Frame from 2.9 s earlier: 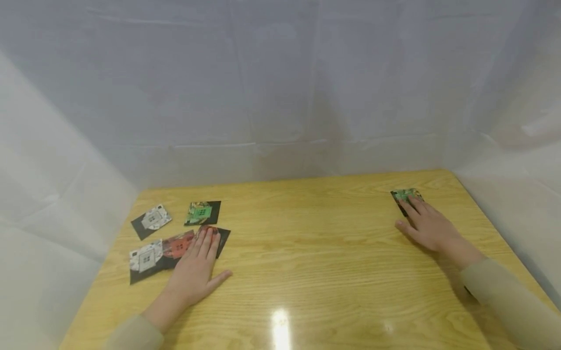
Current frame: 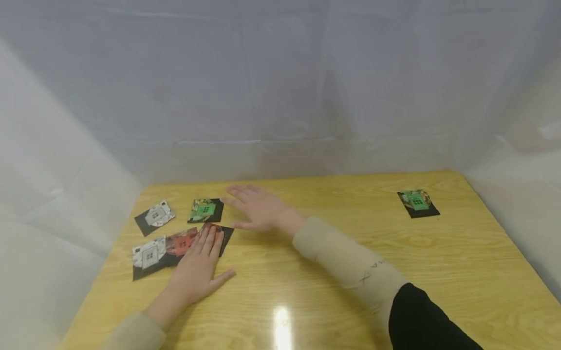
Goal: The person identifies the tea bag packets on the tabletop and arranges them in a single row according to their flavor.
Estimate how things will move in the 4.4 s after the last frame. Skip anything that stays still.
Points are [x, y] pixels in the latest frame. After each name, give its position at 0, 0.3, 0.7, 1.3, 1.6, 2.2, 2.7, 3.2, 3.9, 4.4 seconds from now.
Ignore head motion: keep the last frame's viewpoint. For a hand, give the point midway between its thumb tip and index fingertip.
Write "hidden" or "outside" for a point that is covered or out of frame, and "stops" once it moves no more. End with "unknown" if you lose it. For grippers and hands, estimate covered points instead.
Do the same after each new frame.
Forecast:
green tea bag packet: [206, 210] [206, 210] [206, 210] [220, 206] [229, 205] [251, 200] [276, 198] [300, 201] [299, 202] [313, 200]

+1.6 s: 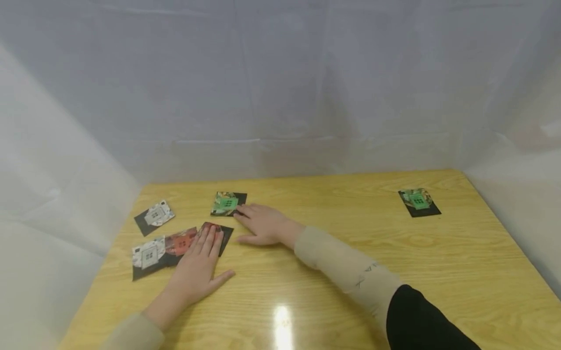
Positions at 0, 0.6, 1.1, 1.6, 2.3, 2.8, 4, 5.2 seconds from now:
green tea bag packet: [229, 204] [251, 199] [276, 198] [300, 200] [300, 201] [313, 200] [370, 202] [378, 205]
right hand: [230, 224] [251, 221] [274, 220] [297, 221] [289, 214] [301, 213] [347, 209] [356, 214]

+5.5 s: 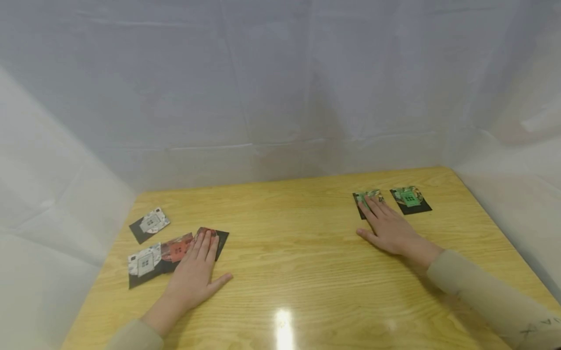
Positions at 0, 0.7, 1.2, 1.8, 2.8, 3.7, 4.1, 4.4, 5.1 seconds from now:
red tea bag packet: [210, 243] [217, 239] [239, 227] [277, 211] [327, 210] [330, 210] stops
left hand: [220, 251] [226, 245] [248, 236] [282, 224] [327, 225] [326, 225] [328, 225] [329, 225] [320, 223]

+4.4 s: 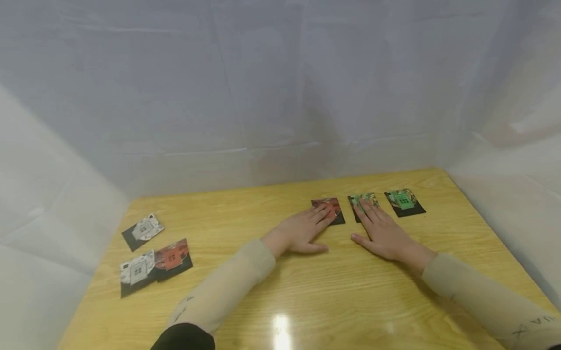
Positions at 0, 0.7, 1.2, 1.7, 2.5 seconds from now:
left hand: [324, 228] [315, 227] [280, 232] [243, 247] [205, 260]

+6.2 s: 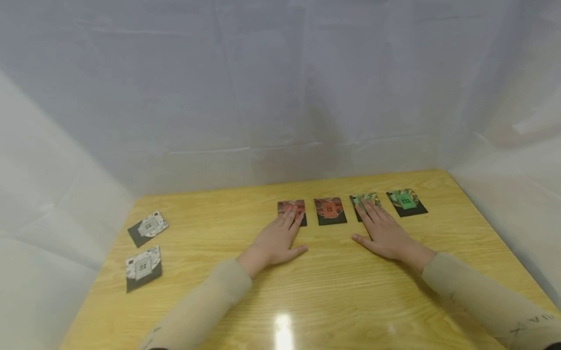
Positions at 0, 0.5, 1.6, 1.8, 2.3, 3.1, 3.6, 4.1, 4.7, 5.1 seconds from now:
white tea bag packet: [144, 268] [144, 268] [144, 268] [144, 268] [144, 268] [144, 268] [144, 268] [141, 269] [148, 266] [159, 262]

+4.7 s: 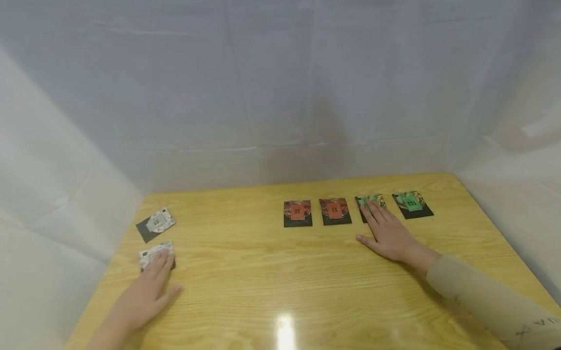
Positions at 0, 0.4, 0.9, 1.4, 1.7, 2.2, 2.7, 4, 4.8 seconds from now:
white tea bag packet: [158, 261] [167, 256] [182, 249] [208, 235] [223, 226] [246, 217] [259, 215] stops
left hand: [175, 265] [184, 264] [198, 258] [221, 245] [234, 237] [256, 230] [270, 228] [270, 228] [254, 222]

